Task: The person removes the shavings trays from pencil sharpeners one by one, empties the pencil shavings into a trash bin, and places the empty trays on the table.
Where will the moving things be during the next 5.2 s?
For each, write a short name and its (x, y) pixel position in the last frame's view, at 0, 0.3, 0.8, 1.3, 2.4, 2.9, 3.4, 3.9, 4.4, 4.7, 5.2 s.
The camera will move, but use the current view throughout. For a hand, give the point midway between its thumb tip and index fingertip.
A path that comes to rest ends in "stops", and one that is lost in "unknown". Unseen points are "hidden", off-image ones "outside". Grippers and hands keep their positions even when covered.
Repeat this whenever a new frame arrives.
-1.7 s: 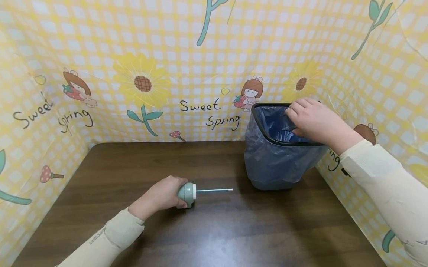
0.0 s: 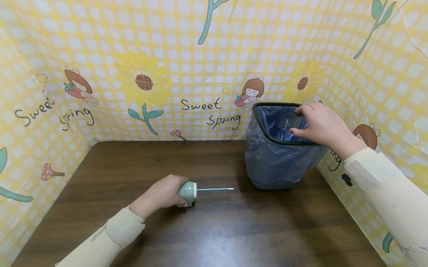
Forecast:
translucent gray shavings tray: (290, 123) (289, 123) (289, 123) (287, 121) (281, 116) (275, 114) (264, 114) (258, 114) (252, 115) (247, 117) (238, 123)
right hand: (286, 122) (286, 122) (284, 121) (285, 118) (280, 116) (273, 116) (263, 115) (257, 116) (251, 116) (247, 118) (239, 123)

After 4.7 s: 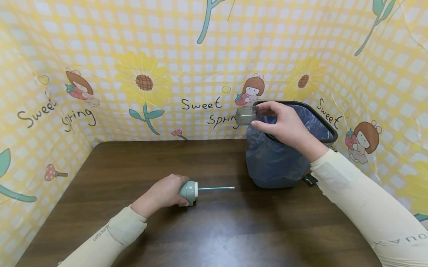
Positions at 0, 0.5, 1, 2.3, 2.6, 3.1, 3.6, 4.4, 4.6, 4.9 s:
translucent gray shavings tray: (247, 116) (237, 122) (230, 129) (221, 146) (221, 149) (220, 155) (219, 161) (218, 167) (217, 169) (216, 173)
right hand: (247, 116) (238, 122) (231, 130) (221, 147) (221, 149) (220, 156) (218, 161) (217, 168) (217, 169) (216, 173)

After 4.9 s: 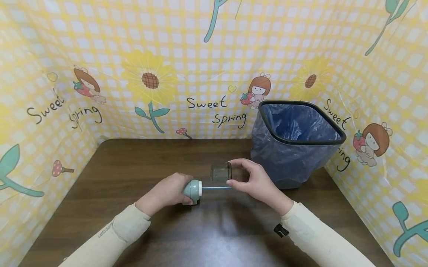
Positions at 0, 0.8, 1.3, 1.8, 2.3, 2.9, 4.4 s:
translucent gray shavings tray: (221, 173) (218, 183) (217, 188) (215, 192) (214, 195) (214, 198) (213, 212)
right hand: (220, 173) (217, 183) (216, 188) (215, 192) (213, 195) (213, 199) (211, 209)

